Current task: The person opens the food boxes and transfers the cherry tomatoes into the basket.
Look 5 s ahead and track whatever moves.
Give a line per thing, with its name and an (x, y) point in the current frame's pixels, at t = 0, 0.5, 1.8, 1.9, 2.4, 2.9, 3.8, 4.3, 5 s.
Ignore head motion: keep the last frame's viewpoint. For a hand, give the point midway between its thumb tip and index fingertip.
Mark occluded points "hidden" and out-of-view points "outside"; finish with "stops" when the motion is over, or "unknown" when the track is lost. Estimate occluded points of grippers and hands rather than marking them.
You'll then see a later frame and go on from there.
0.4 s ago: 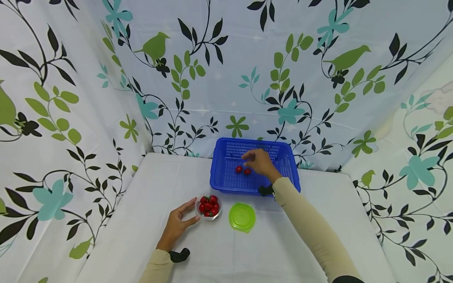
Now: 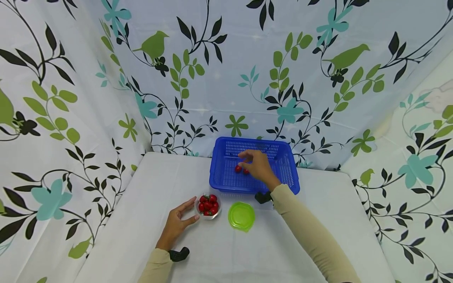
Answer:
right hand: (235, 160) (230, 165) (216, 187) (215, 188) (211, 193) (209, 197) (204, 201) stops

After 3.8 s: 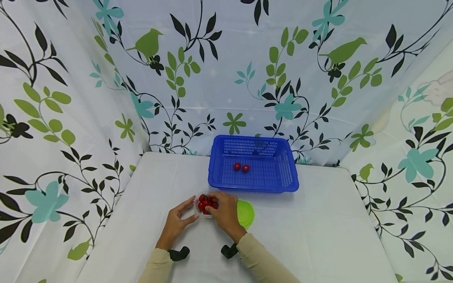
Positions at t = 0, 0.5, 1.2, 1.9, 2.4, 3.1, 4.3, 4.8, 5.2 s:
red cherry tomato: (207, 204) (207, 204) (207, 204) (205, 204) (205, 203) (204, 201) (212, 191) (216, 186) (220, 183)
right hand: (203, 200) (201, 202) (201, 202) (199, 204) (199, 202) (200, 200) (207, 190) (211, 185) (215, 181)

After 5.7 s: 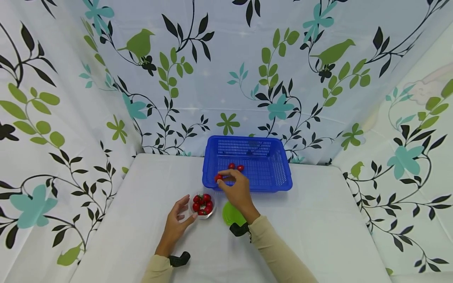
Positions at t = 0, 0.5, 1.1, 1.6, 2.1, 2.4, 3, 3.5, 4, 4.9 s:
red cherry tomato: (219, 178) (224, 172) (231, 165) (235, 161) (238, 159) (238, 158) (240, 158) (242, 161) (244, 164) (245, 168)
right hand: (215, 177) (220, 170) (229, 163) (233, 160) (236, 156) (237, 156) (239, 156) (241, 158) (243, 162) (242, 166)

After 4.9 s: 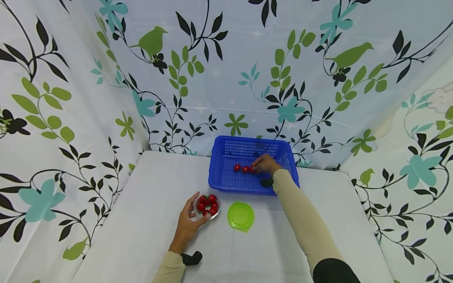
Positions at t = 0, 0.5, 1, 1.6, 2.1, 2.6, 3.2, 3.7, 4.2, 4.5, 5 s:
right hand: (249, 168) (251, 165) (252, 152) (244, 156) (229, 174) (219, 187) (212, 196) (207, 198) (207, 197) (207, 197) (203, 199)

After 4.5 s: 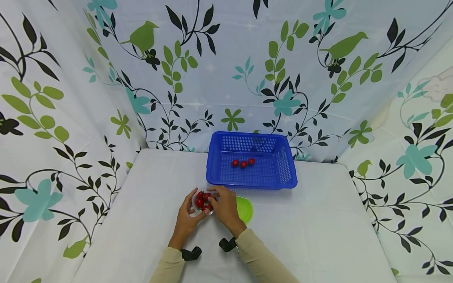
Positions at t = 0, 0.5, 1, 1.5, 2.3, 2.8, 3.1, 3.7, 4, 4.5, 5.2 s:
red cherry tomato with green stem: (210, 194) (209, 197) (207, 196) (207, 192) (216, 176) (227, 165) (233, 162) (246, 154) (250, 153) stops
right hand: (204, 193) (201, 195) (199, 196) (201, 191) (212, 176) (224, 164) (231, 160) (243, 153) (247, 151) stops

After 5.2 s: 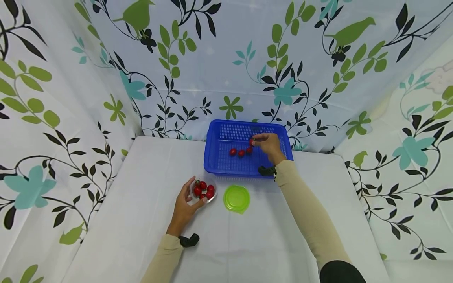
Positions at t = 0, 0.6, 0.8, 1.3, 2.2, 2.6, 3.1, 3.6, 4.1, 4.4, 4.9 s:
red cherry tomato with green stem: (252, 142) (253, 144) (253, 145) (254, 150) (254, 156) (246, 160) (246, 160) (246, 160) (246, 160) hidden hidden
right hand: (249, 141) (250, 143) (251, 144) (251, 149) (251, 154) (251, 153) (250, 146) (245, 144) (240, 150) (235, 153) (227, 161)

